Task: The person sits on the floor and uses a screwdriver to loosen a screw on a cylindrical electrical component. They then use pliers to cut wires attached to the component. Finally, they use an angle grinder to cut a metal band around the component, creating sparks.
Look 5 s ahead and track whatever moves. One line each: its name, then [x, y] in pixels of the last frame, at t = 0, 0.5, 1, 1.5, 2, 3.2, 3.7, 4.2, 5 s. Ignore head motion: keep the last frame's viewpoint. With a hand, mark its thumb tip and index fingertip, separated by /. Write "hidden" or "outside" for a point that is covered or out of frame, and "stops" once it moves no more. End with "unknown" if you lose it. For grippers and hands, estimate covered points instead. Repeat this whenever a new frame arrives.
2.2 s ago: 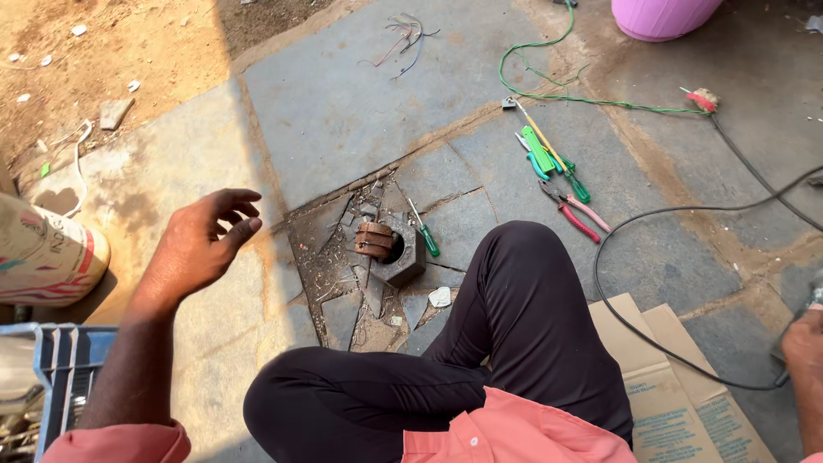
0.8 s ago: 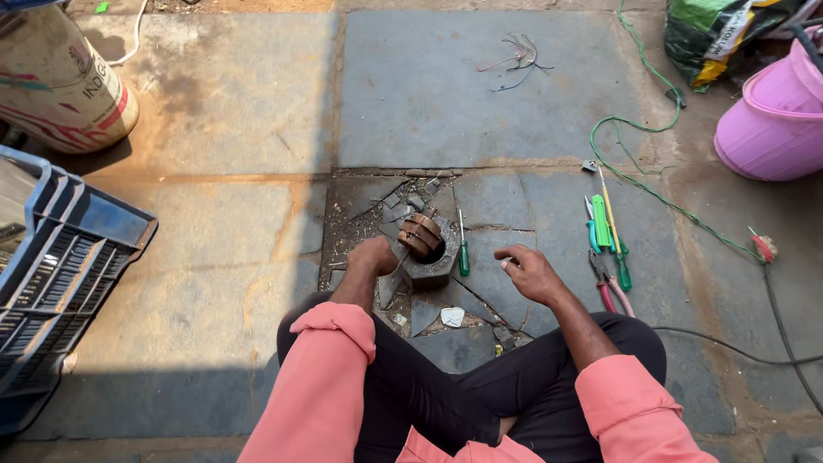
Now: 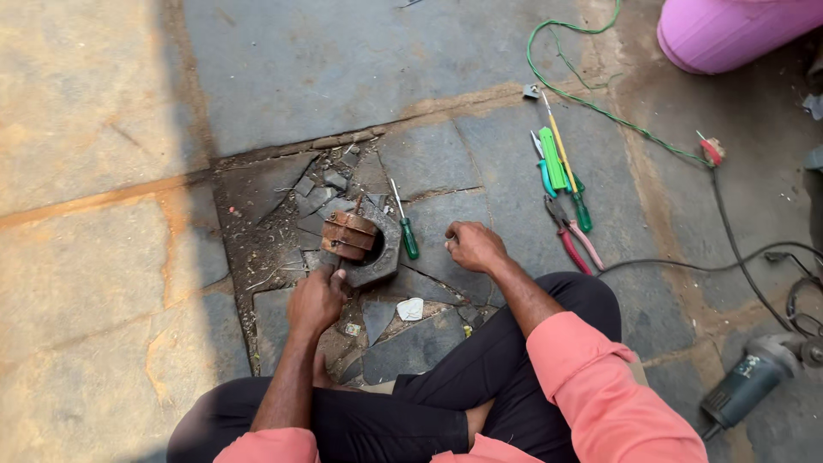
pliers with red and pink handles: [568, 233] [570, 226] [564, 212] [401, 258] [385, 237] [386, 238] [391, 224] [390, 240] [416, 224]
left hand: [342, 268]/[340, 274] [342, 272]/[333, 271] [345, 272]/[332, 273] [227, 250]/[223, 250] [221, 236]/[216, 238] [334, 276]/[320, 274] [330, 272]/[321, 269] [329, 269]/[326, 270] [321, 262]/[323, 268]
right hand: [451, 243]/[452, 233] [563, 247]/[593, 231] [559, 242]/[584, 236] [412, 295]/[415, 263] [378, 285]/[381, 247] [379, 269]/[401, 255] [396, 263]/[398, 246] [395, 267]/[400, 253] [402, 261]/[409, 253]

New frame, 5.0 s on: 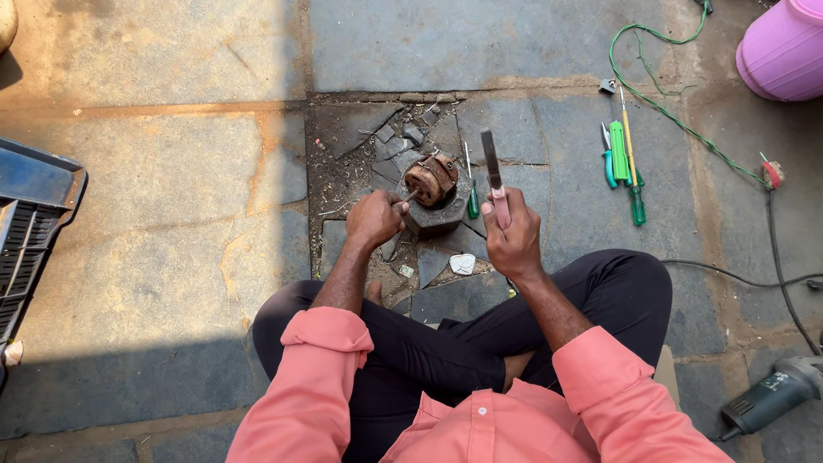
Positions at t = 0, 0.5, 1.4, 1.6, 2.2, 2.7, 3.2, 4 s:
rusty cylindrical motor with shaft: [430, 180] [433, 188] [441, 188] [441, 194] [432, 178] [440, 166] [427, 174] [430, 173]
pliers with red and pink handles: [496, 186] [496, 179] [485, 199] [510, 197] [472, 199] [526, 226] [471, 211] [488, 171]
left hand: [406, 205]/[403, 212] [406, 207]/[403, 206] [424, 212]/[414, 218] [421, 208]/[410, 215] [419, 195]/[408, 203] [419, 198]/[409, 206] [413, 197]/[409, 200] [414, 193]/[406, 205]
right hand: [488, 214]/[493, 209] [489, 207]/[492, 205] [494, 224]/[500, 221] [496, 225]/[502, 221] [475, 225]/[480, 220] [494, 222]/[498, 217] [474, 233]/[481, 235] [484, 219]/[489, 182]

